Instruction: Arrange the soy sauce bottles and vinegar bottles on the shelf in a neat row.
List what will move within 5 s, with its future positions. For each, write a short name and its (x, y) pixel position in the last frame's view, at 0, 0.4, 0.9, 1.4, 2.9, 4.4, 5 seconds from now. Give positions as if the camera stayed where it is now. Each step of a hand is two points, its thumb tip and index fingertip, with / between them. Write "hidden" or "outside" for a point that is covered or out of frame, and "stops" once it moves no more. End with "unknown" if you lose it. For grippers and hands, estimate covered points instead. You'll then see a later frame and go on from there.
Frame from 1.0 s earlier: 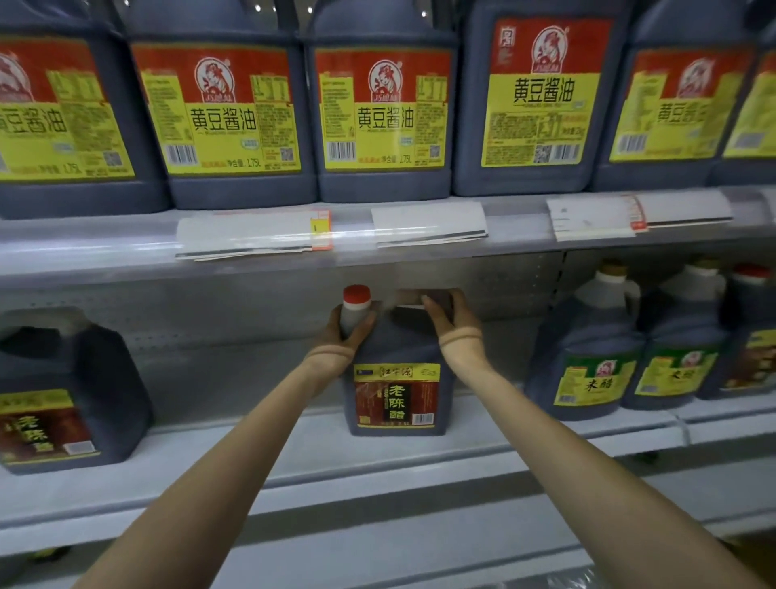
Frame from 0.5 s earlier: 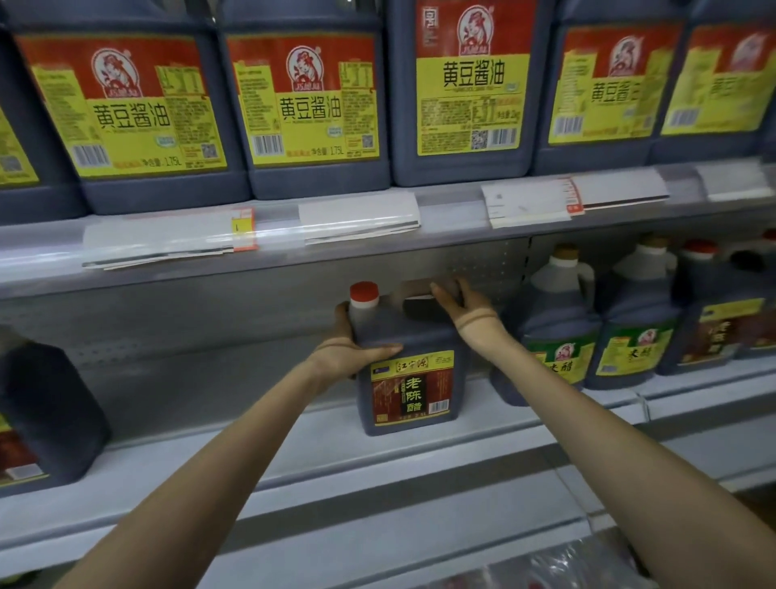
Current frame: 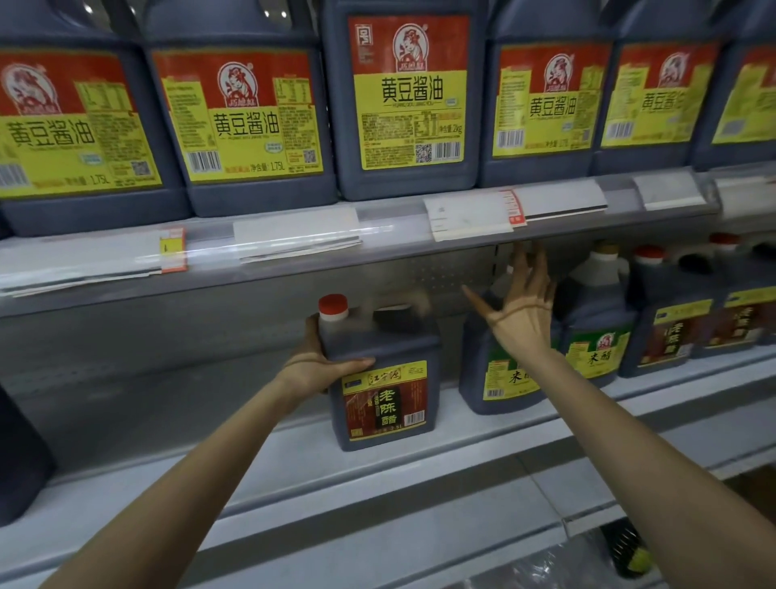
red-capped dark vinegar jug with red and yellow label: (383, 378) (413, 370) (423, 368) stops
red-capped dark vinegar jug with red and yellow label: (15, 461) (15, 461) (15, 461) (15, 461) (15, 461) (34, 441) (46, 437)
left hand: (369, 361)/(350, 339) (403, 353)/(377, 325) (419, 353)/(401, 339) (411, 332)/(378, 281) outside outside outside
right hand: (464, 289)/(513, 245) (473, 295)/(514, 253) (470, 302)/(518, 247) (491, 327)/(524, 270) (120, 580)/(236, 443) outside outside

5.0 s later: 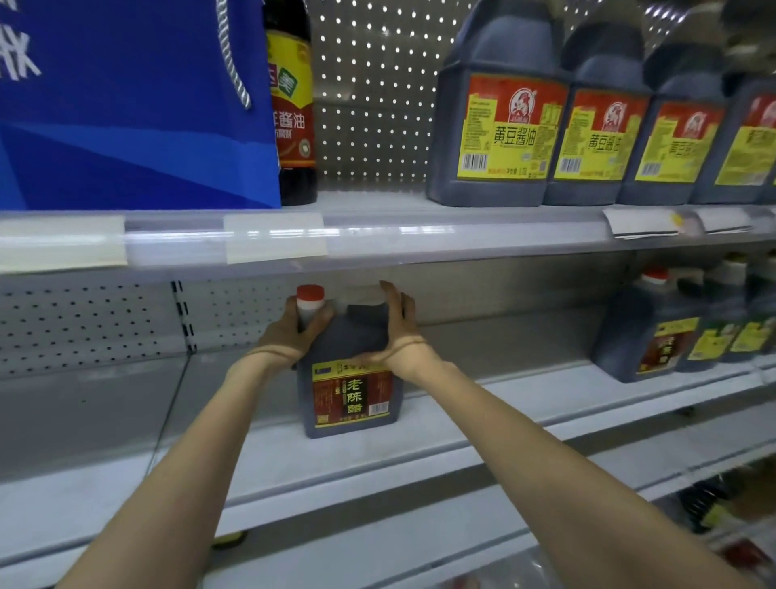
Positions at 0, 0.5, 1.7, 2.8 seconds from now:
red-capped dark vinegar jug with red and yellow label: (350, 369) (405, 356) (620, 336) (630, 335)
left hand: (332, 308)/(311, 302) (390, 309)/(370, 290) (609, 328)/(581, 319) (612, 335)/(591, 282)
right hand: (348, 358)/(380, 283) (405, 349)/(436, 280) (609, 337)/(619, 270) (651, 337)/(682, 280)

